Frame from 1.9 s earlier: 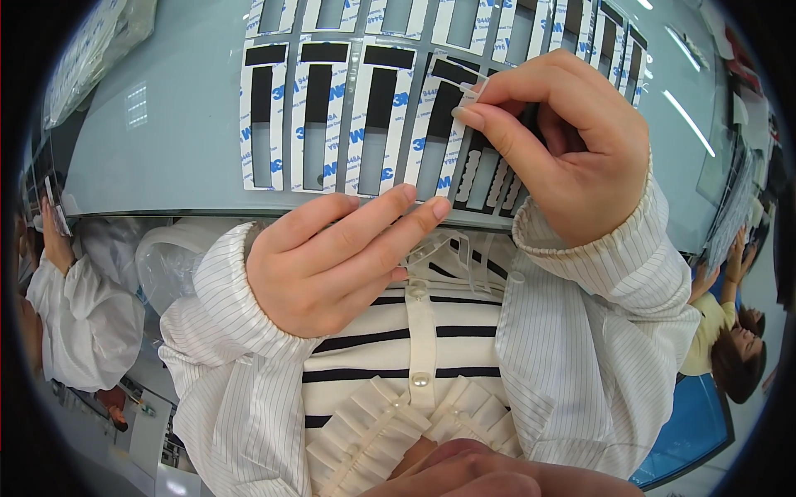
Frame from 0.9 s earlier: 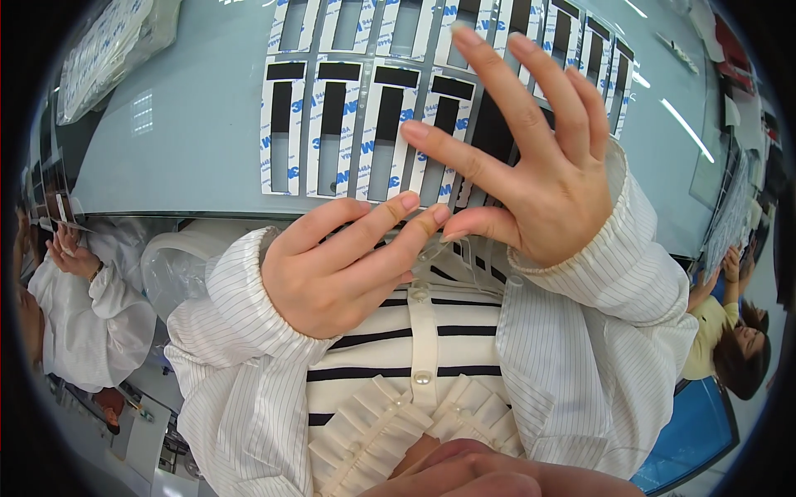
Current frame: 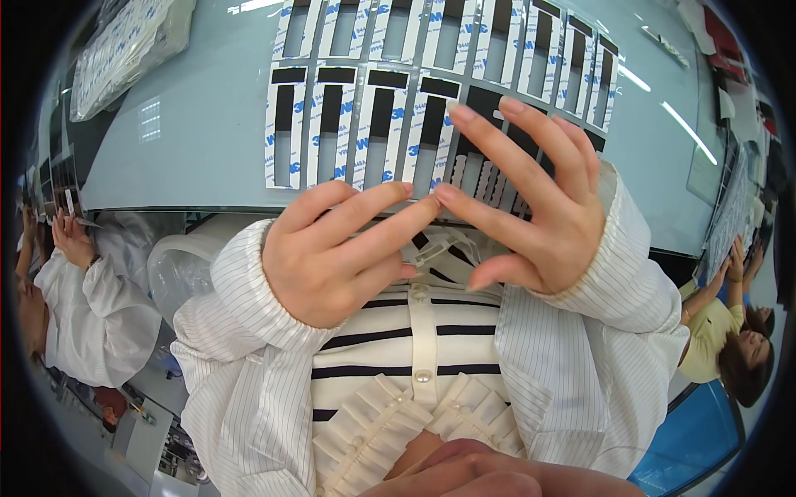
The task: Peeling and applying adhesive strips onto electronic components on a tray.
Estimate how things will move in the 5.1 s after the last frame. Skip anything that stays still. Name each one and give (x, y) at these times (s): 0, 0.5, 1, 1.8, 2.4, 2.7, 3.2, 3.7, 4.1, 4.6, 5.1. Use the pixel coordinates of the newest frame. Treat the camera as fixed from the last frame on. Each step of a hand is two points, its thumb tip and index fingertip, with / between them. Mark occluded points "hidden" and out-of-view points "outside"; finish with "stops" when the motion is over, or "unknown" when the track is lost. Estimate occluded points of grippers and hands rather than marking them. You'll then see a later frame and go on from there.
white 3M adhesive frame strip: hidden hidden hidden (446, 300) (454, 299) (446, 380) (529, 156) (516, 167) (493, 149) (505, 157) (523, 166)
backing sheet of 3M adhesive strips: (433, 253) (426, 289) (440, 322) (411, 303) (387, 245) (396, 190) (453, 244) (469, 268) (448, 261) (463, 268) (479, 278)
left hand: (395, 266)/(367, 261) (387, 308)/(359, 286) (396, 331)/(411, 307) (388, 305)/(400, 287) (377, 201)/(344, 203) (360, 143)/(318, 151) (418, 254)/(402, 237) (433, 269)/(415, 252) (417, 267)/(396, 247) (436, 276)/(409, 257) (451, 288)/(428, 268)
right hand: (464, 279)/(458, 182) (489, 280)/(462, 253) (491, 297)/(463, 293) (482, 283)/(462, 262) (489, 317)/(477, 330) (488, 377)/(471, 391) (573, 140)/(564, 115) (548, 152)/(542, 133) (532, 143)/(524, 125) (544, 151)/(538, 132) (561, 156)/(553, 136)

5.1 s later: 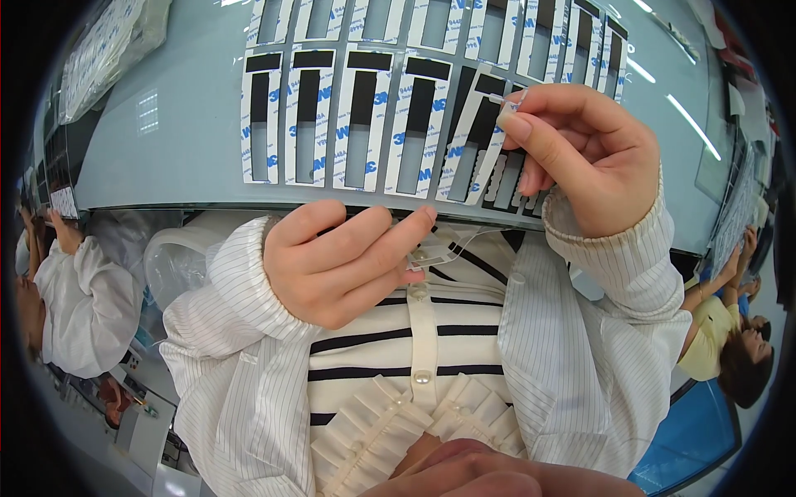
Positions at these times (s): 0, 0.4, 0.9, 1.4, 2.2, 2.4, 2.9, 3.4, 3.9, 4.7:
white 3M adhesive frame strip: (474, 137) (468, 134) (462, 131) (468, 138) (471, 138) (476, 140) (462, 126) (480, 141) (451, 128) (438, 130)
backing sheet of 3M adhesive strips: (435, 251) (429, 251) (420, 249) (427, 258) (432, 254) (436, 259) (424, 244) (448, 256) (431, 232) (426, 243)
left hand: (407, 260)/(383, 239) (398, 261)/(369, 244) (393, 259)/(357, 247) (401, 266)/(363, 258) (405, 264)/(367, 256) (410, 266)/(366, 262) (404, 251)/(359, 240) (430, 258)/(413, 229) (407, 239)/(406, 207) (400, 249)/(396, 221)
right hand: (513, 125)/(506, 106) (506, 122)/(498, 104) (498, 116)/(491, 98) (505, 128)/(499, 107) (510, 129)/(503, 107) (515, 130)/(508, 107) (498, 113)/(491, 92) (524, 134)/(517, 111) (490, 120)/(485, 95) (483, 102)/(478, 84)

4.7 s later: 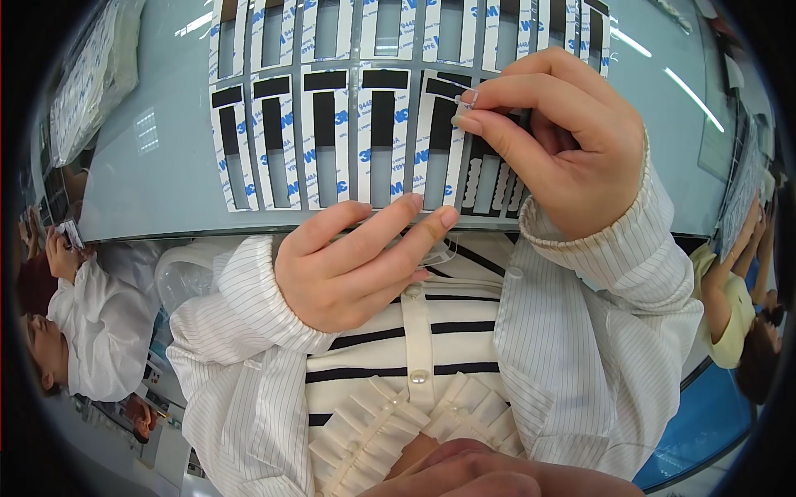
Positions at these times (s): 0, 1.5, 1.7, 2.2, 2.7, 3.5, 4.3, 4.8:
white 3M adhesive frame strip: (442, 140) (404, 122) stops
white 3M adhesive frame strip: hidden hidden hidden hidden hidden (438, 258) (505, 133) (451, 132)
backing sheet of 3M adhesive strips: (438, 255) (391, 239) (387, 253) (391, 277) (394, 297) (374, 242) (418, 250) (408, 244)
left hand: (413, 262)/(408, 236) (369, 251)/(350, 243) (365, 264)/(341, 252) (380, 293)/(364, 266) (385, 309)/(382, 286) (377, 233)/(382, 219) (397, 240)/(395, 231) (382, 240)/(381, 229)
right hand: (485, 114)/(479, 99) (418, 255)/(416, 120) (425, 286)/(403, 184) (454, 260)/(443, 250) (418, 274)/(395, 257) (476, 258)/(476, 256) (545, 128)/(540, 101) (487, 123)/(481, 105)

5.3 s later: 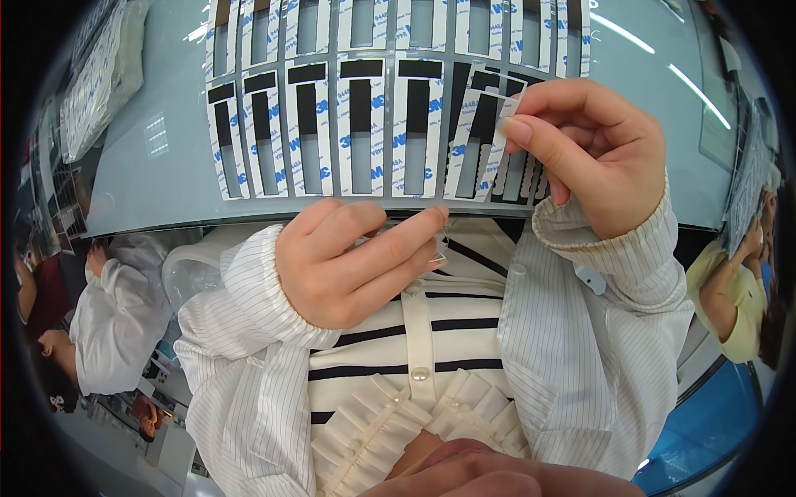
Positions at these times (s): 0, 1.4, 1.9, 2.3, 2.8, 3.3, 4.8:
left hand: (404, 249)/(410, 236) (409, 247)/(408, 237) (413, 247)/(406, 240) (413, 241)/(408, 230) (412, 237)/(401, 226) (426, 237)/(420, 229) (432, 241)/(432, 221)
right hand: (514, 127)/(509, 110) (511, 124)/(506, 104) (510, 125)/(507, 102) (511, 123)/(507, 100) (510, 123)/(506, 101) (514, 131)/(511, 106) (535, 111)/(554, 59)

